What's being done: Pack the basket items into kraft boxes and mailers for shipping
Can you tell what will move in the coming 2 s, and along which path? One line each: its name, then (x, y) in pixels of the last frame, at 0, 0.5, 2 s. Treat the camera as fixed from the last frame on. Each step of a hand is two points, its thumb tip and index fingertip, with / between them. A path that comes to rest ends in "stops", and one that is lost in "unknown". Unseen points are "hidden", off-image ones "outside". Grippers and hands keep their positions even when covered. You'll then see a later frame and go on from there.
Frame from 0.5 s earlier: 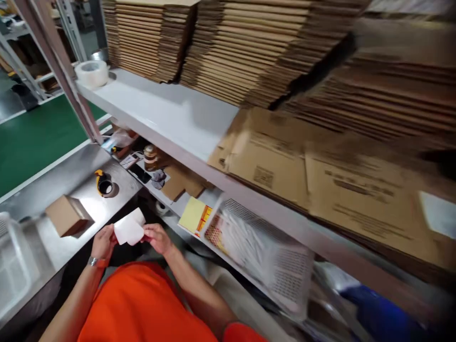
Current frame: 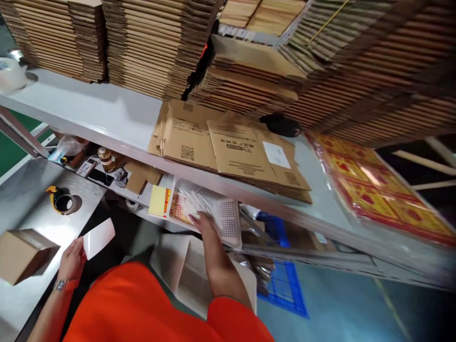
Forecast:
white shipping label: (98, 238) (63, 242) (23, 256)
left hand: (86, 236)/(83, 245) (74, 252)/(76, 253) outside

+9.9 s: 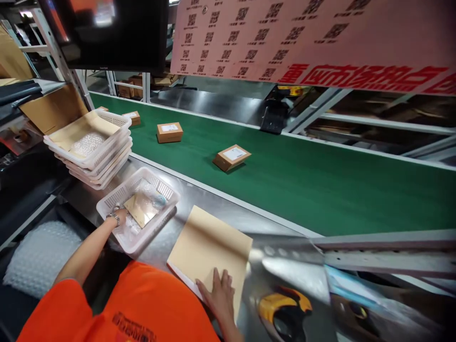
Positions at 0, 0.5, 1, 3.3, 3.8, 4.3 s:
small flat kraft envelope: (140, 209) (136, 208) (130, 207) hidden hidden hidden
small clear plastic packet: hidden hidden hidden (137, 229) (137, 228) (191, 257)

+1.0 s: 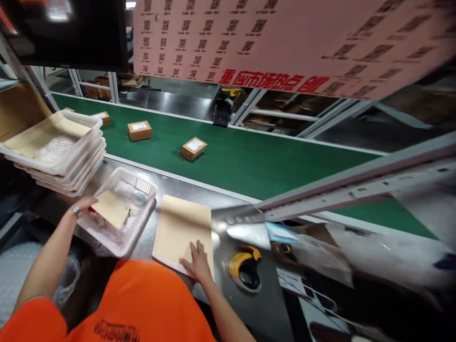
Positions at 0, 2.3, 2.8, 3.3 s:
small clear plastic packet: hidden (121, 228) (121, 228) (173, 242)
left hand: (105, 201)/(102, 203) (167, 240)/(173, 237) (114, 230)/(117, 224) (157, 235)/(160, 230)

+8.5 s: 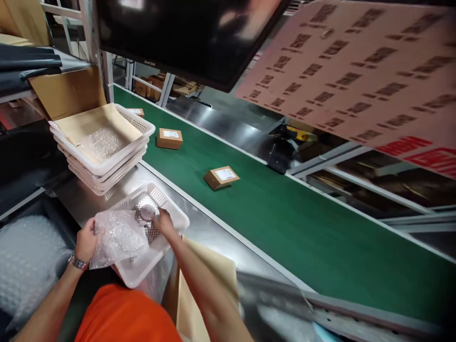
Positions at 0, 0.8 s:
clear bubble wrap pouch: (161, 262) (130, 232)
round silver tin: (147, 211) (156, 228)
right hand: (153, 217)/(154, 208) (157, 235)/(158, 219)

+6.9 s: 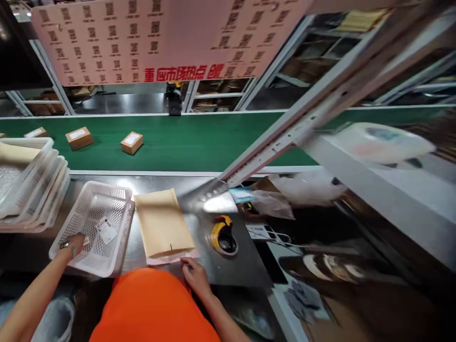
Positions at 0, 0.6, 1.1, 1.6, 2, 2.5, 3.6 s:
white adhesive release strip: (173, 257) (173, 257) (173, 257) (173, 257) (173, 257) (173, 257) (219, 277)
right hand: (183, 264)/(179, 263) (191, 264)/(187, 267) (183, 227)/(178, 232) (186, 223)/(178, 224) (183, 242)/(183, 231) (176, 245)/(176, 233) (236, 322)/(235, 328)

